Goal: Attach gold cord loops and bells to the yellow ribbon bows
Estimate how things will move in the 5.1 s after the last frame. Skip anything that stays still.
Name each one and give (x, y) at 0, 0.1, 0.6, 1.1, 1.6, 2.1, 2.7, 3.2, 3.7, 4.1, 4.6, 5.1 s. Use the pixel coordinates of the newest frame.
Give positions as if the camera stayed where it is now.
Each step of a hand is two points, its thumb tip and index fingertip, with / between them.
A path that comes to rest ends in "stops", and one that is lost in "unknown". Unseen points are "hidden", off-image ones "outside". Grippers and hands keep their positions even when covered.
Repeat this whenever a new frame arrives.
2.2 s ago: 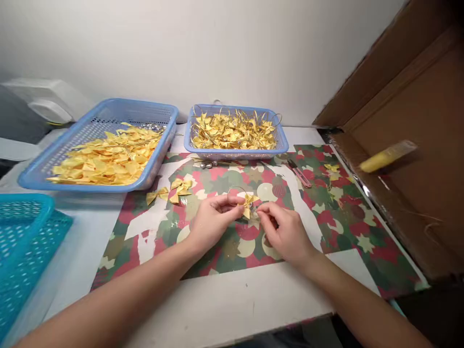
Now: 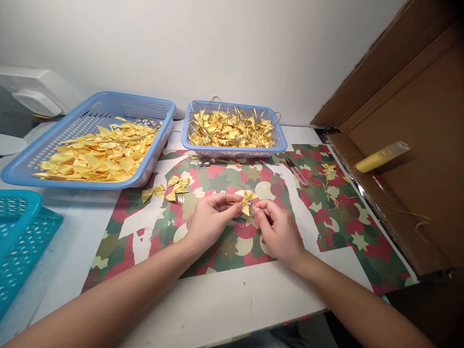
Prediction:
thin gold cord: (240, 188) (240, 188) (239, 188) (240, 191) (238, 190) (237, 189) (236, 190) (238, 192) (240, 194) (244, 196) (250, 198) (238, 203)
left hand: (247, 204)/(242, 201) (246, 204)/(242, 201) (247, 203)/(242, 201) (248, 206)/(245, 203) (249, 206)/(246, 205) (248, 203)/(245, 206) (246, 203)/(242, 207) (249, 202)/(244, 207) (248, 205)/(244, 211) (249, 207)/(246, 213) (245, 205)/(242, 205) (250, 211)/(244, 208)

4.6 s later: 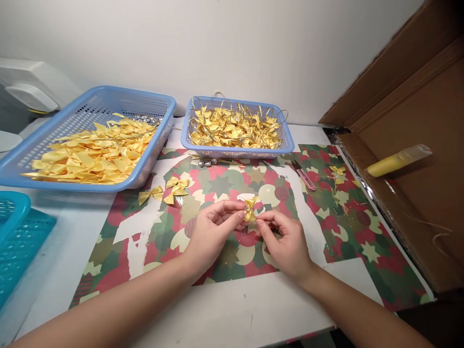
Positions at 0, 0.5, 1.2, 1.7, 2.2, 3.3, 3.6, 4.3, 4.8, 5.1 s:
yellow ribbon bow with bell: (250, 210) (254, 215) (257, 223) (256, 224) (258, 225) (257, 224) (254, 221) (240, 222) (232, 213) (229, 209)
thin gold cord: (253, 204) (240, 209) (268, 234) (266, 232) (274, 214) (310, 214) (312, 217) (254, 195) (238, 193) (230, 193)
left hand: (248, 212)/(245, 211) (253, 218)/(246, 214) (249, 229)/(245, 229) (252, 227)/(240, 223) (250, 230)/(241, 225) (249, 232)/(243, 226) (248, 224)/(245, 218) (227, 146)/(227, 169) (264, 199)/(258, 209) (240, 177)/(238, 185)
right hand: (259, 221)/(256, 226) (260, 221)/(257, 230) (276, 220)/(265, 213) (270, 225)/(266, 225) (296, 209)/(290, 216) (431, 186)/(438, 196) (426, 196)/(434, 196) (273, 169)/(269, 174) (261, 173)/(256, 175) (247, 196)/(245, 185)

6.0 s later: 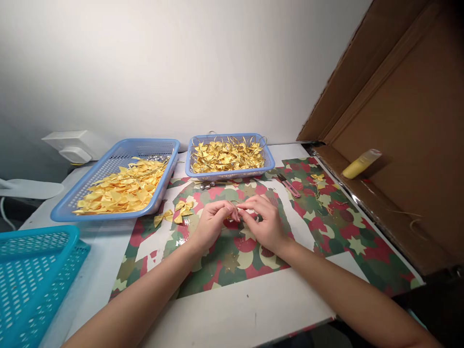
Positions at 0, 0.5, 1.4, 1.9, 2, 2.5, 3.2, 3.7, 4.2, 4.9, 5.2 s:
yellow ribbon bow with bell: hidden hidden hidden (231, 222) (234, 225) (235, 230) (237, 237) (242, 235) (243, 232) (246, 233) (248, 235)
thin gold cord: (236, 206) (234, 202) (233, 202) (237, 210) (238, 210) (240, 207) (240, 220) (242, 220) (249, 228) (265, 219) (265, 222)
left hand: (233, 206)/(233, 220) (236, 209)/(236, 226) (244, 215)/(234, 233) (235, 207)/(237, 225) (234, 206)/(237, 224) (235, 213)/(235, 233) (245, 221)/(246, 237) (243, 217)/(241, 229) (238, 236)/(231, 243) (247, 238)/(237, 241) (252, 229)/(260, 225)
right hand: (242, 210)/(236, 210) (242, 213)/(237, 215) (244, 211)/(239, 214) (245, 212)/(232, 203) (247, 210)/(233, 200) (244, 206)/(240, 200) (240, 223)/(244, 219) (243, 224)/(242, 225) (262, 228)/(261, 228) (284, 208)/(281, 206) (278, 210)/(275, 208)

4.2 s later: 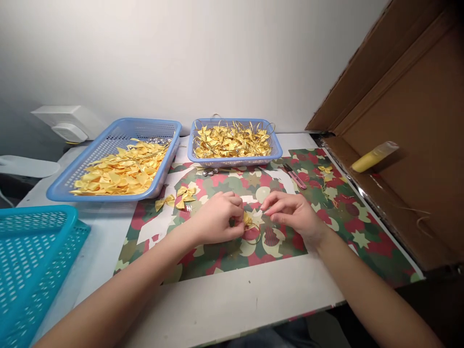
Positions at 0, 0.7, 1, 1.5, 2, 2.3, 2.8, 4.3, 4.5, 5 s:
yellow ribbon bow with bell: (246, 220) (250, 222) (252, 223) (249, 224) (245, 231) (244, 224) stops
thin gold cord: (254, 217) (271, 208) (271, 211) (265, 196) (262, 192) (261, 189) (248, 201) (242, 202) (240, 201) (238, 199)
left hand: (241, 224)/(234, 230) (250, 227)/(239, 229) (257, 218)/(265, 214) (275, 190)/(263, 208) (275, 191)/(267, 208) (267, 183)/(259, 200) (261, 174)/(254, 192) (243, 159)/(239, 177) (238, 154)/(234, 172) (231, 145)/(225, 164)
right hand: (268, 217)/(267, 217) (294, 198)/(290, 195) (287, 199)/(283, 197) (270, 201)/(270, 194) (250, 216)/(252, 219) (248, 222)/(250, 228) stops

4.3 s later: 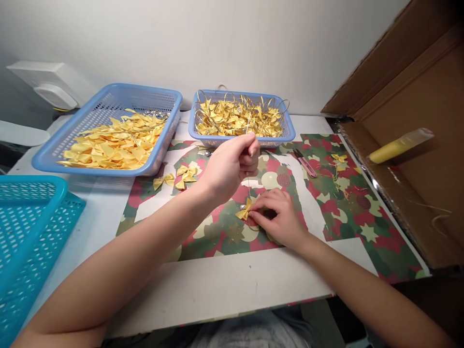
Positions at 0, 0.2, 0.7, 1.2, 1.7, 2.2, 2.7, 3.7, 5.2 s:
yellow ribbon bow with bell: (245, 210) (245, 210) (245, 210) (246, 209) (258, 200) (262, 208) (261, 203) (261, 201) (256, 201)
thin gold cord: (249, 186) (247, 184) (245, 181) (241, 179) (244, 191) (276, 209) (271, 222) hidden hidden
left hand: (253, 136)/(248, 156) (248, 129)/(242, 149) (240, 116)/(231, 138) (234, 107)/(223, 132) (235, 186)/(218, 193) (266, 200)/(259, 209) (256, 202)/(252, 211) (256, 210)/(249, 215) (247, 215)/(244, 226)
right hand: (251, 211)/(251, 215) (251, 211)/(250, 215) (252, 210)/(252, 216) (253, 210)/(252, 215) (268, 201)/(267, 205) (269, 202)/(271, 207) (280, 207)/(278, 211) (265, 208)/(264, 209) (262, 207)/(261, 214)

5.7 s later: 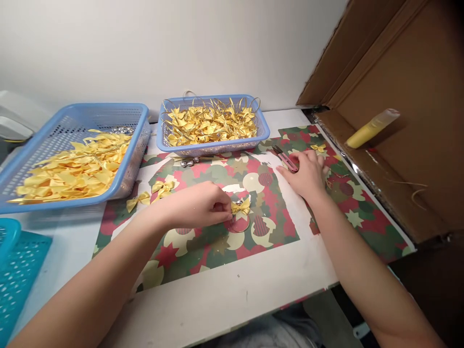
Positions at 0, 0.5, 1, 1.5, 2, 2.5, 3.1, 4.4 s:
yellow ribbon bow with bell: (241, 206) (239, 206) (236, 207) (234, 209) (237, 208) (238, 211) (251, 191) (254, 189)
thin gold cord: (239, 224) (231, 220) (230, 222) (228, 223) (228, 223) (230, 224) hidden (257, 203)
pink thread snips: (286, 159) (281, 162) (255, 201) (254, 203) (267, 177) (267, 174) stops
left hand: (226, 215)/(219, 224) (231, 195)/(223, 208) (230, 196)/(219, 208) (229, 197)/(219, 208) (212, 186)/(202, 197) (228, 208)/(229, 211) (261, 194)/(244, 194) (247, 195)/(252, 197)
right hand: (279, 166)/(289, 159) (287, 167)/(283, 166) (252, 199)/(267, 207) (248, 201)/(263, 208) (264, 180)/(266, 177) (267, 177)/(266, 168) (251, 198)/(253, 195) (260, 193)/(259, 200)

